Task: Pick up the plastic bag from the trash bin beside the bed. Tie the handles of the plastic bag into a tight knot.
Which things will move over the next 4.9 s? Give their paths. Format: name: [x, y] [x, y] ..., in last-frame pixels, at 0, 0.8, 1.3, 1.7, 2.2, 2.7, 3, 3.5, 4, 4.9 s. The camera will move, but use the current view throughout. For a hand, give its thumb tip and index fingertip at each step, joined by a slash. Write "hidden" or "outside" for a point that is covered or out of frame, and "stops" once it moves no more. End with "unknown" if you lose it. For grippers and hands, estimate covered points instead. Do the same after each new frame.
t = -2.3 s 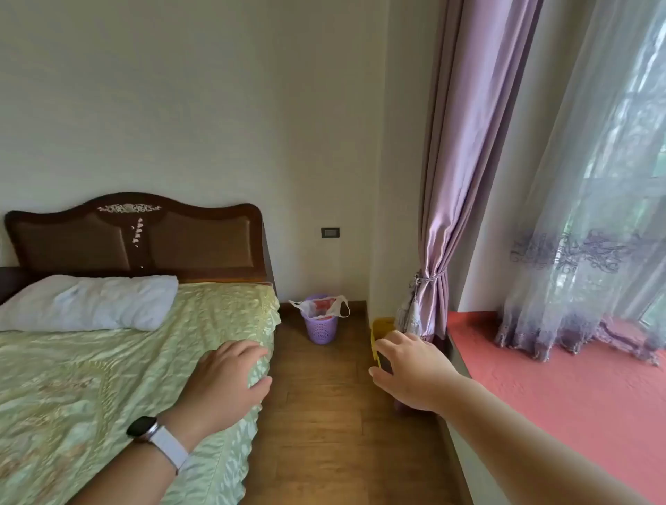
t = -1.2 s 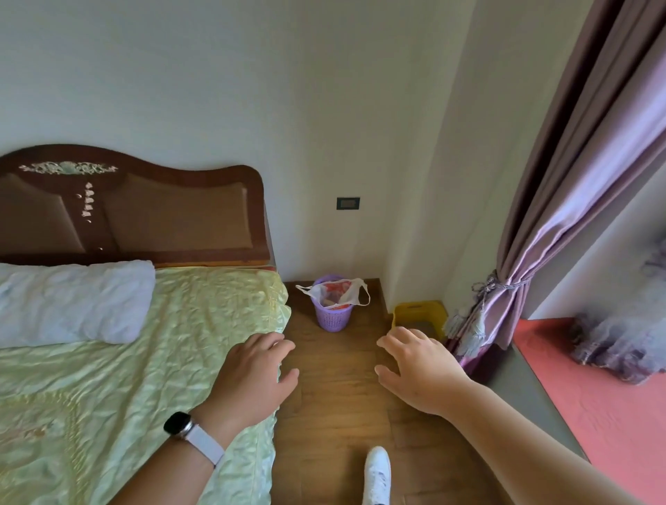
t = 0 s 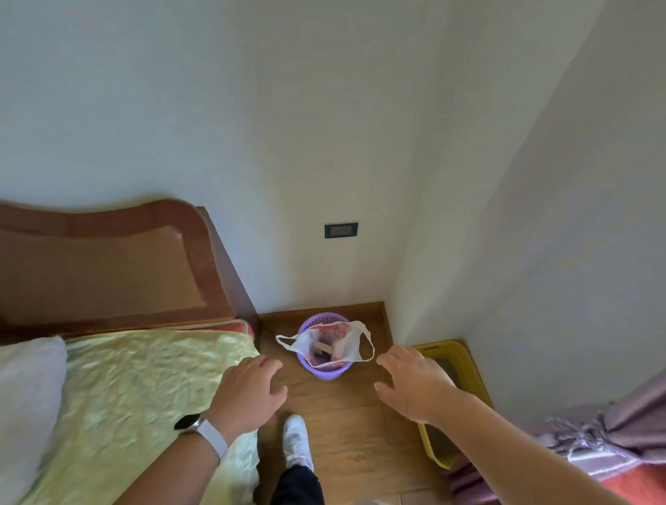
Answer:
white plastic bag with red print: [328, 345] [328, 345] [328, 345] [328, 345] [329, 341] [331, 327] [330, 313] [323, 256] [319, 173] [341, 175]
left hand: [285, 385]/[283, 364] [277, 317]/[276, 317] [300, 331]/[298, 340] [305, 343]/[303, 350] [297, 336]/[296, 339] [311, 319]/[311, 324] [310, 295]/[310, 301] [308, 232]/[309, 232] [313, 107]/[317, 104] [340, 124]/[352, 116]
right hand: [372, 380]/[375, 356] [345, 302]/[348, 296] [348, 321]/[352, 318] [358, 338]/[364, 332] [358, 338]/[364, 335] [353, 324]/[354, 326] [351, 307]/[351, 309] [348, 244]/[346, 247] [340, 112]/[341, 117] [330, 108]/[326, 115]

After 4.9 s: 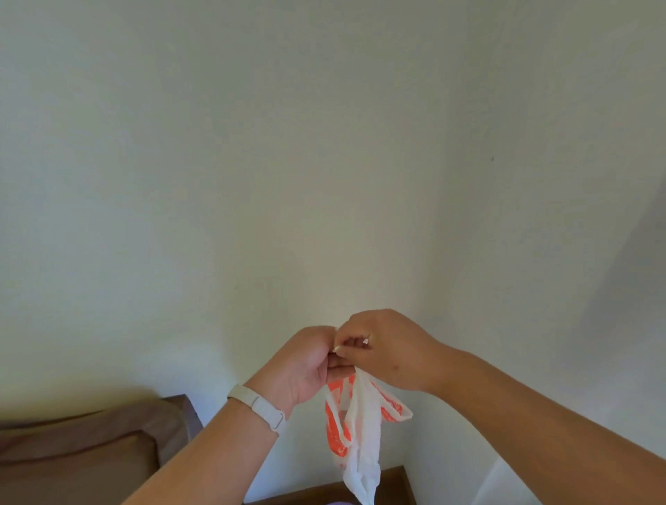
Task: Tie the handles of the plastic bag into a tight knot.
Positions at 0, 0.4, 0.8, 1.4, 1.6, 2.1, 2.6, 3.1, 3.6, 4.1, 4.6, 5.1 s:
white plastic bag with red print: [359, 427] [352, 419] [345, 416] [356, 421] [349, 425] [331, 428] [335, 428] [335, 409] [326, 390] [346, 397] [352, 420] [343, 421]
left hand: [349, 350]/[363, 346] [347, 326]/[356, 333] [340, 313]/[345, 329] [342, 331]/[351, 344] [337, 328]/[336, 352] [311, 320]/[308, 327] [319, 319]/[326, 338] [309, 321]/[313, 331] [286, 297]/[287, 305] [258, 338]/[239, 340] [249, 357]/[232, 357] [323, 323]/[331, 323]
right hand: [339, 346]/[334, 352] [352, 356]/[350, 366] [339, 368]/[338, 382] [334, 299]/[357, 314] [334, 323]/[329, 331] [334, 332]/[348, 340] [327, 352]/[334, 347] [351, 294]/[353, 302] [369, 287]/[367, 298] [412, 308]/[414, 321] [440, 327]/[444, 339] [321, 322]/[325, 331]

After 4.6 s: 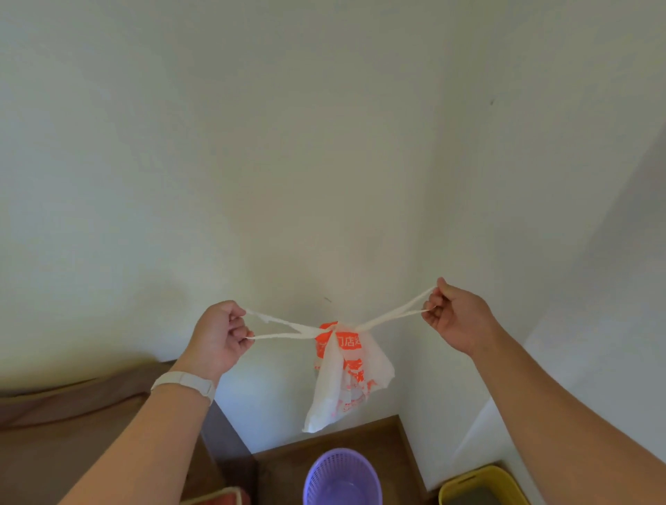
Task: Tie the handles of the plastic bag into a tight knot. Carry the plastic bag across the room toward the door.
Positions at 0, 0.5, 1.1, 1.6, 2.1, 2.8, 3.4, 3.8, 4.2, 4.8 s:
white plastic bag with red print: [349, 372] [339, 371] [281, 423] [298, 398] [351, 455] hidden hidden hidden hidden hidden
left hand: [244, 317]/[226, 318] [317, 279]/[324, 278] [302, 300]/[291, 315] [279, 289]/[283, 298] [253, 322]/[269, 333] unknown
right hand: [434, 281]/[438, 292] [314, 278]/[318, 286] [309, 313]/[312, 317] [296, 379]/[286, 343] [295, 435]/[287, 408] unknown

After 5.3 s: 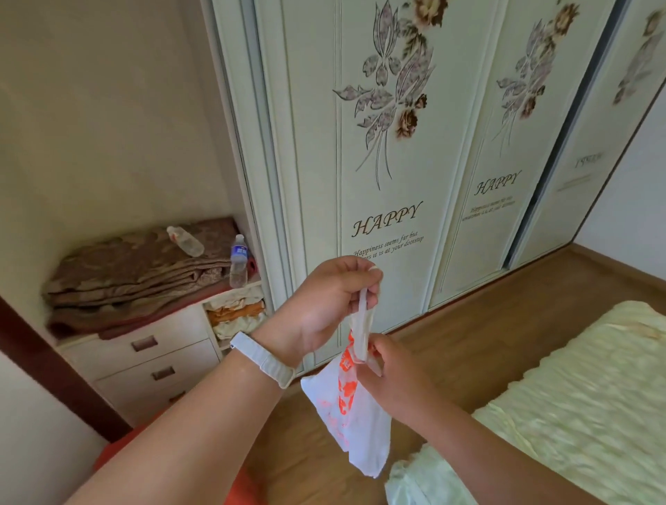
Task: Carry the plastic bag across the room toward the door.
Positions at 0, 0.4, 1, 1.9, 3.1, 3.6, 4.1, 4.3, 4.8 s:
white plastic bag with red print: [350, 404] [348, 313] [412, 236] [489, 205] [619, 186] [655, 166] outside outside outside
left hand: [380, 277]/[379, 282] [365, 230]/[364, 233] [434, 175]/[435, 176] [533, 160]/[530, 162] outside outside outside outside outside
right hand: [352, 360]/[355, 349] [345, 296]/[348, 292] [412, 230]/[412, 228] [502, 207]/[506, 209] [633, 187]/[639, 190] outside outside outside outside

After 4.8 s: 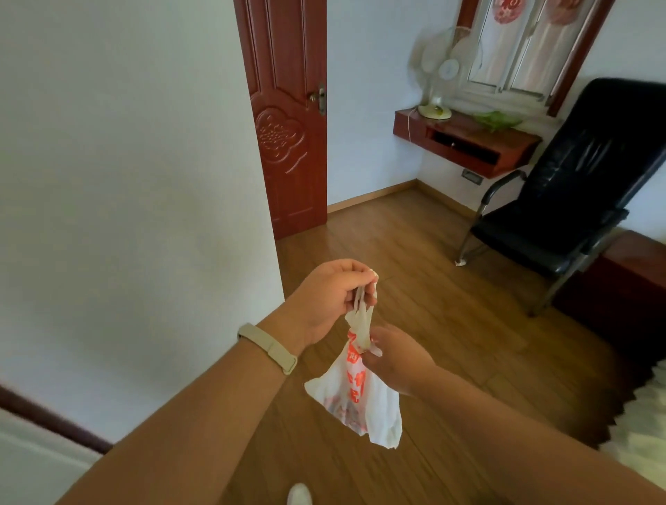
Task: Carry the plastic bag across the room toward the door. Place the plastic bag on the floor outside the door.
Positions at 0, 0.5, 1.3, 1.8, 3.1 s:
white plastic bag with red print: [356, 389] [330, 255] [364, 198] [340, 197] [306, 248]
left hand: [365, 274]/[375, 290] [333, 178]/[338, 187] [345, 148]/[350, 150] [323, 155]/[326, 154] [301, 247]/[304, 247]
right hand: [356, 352]/[355, 337] [337, 248]/[340, 241] [351, 200]/[346, 201] [336, 201]/[332, 203] [315, 249]/[310, 249]

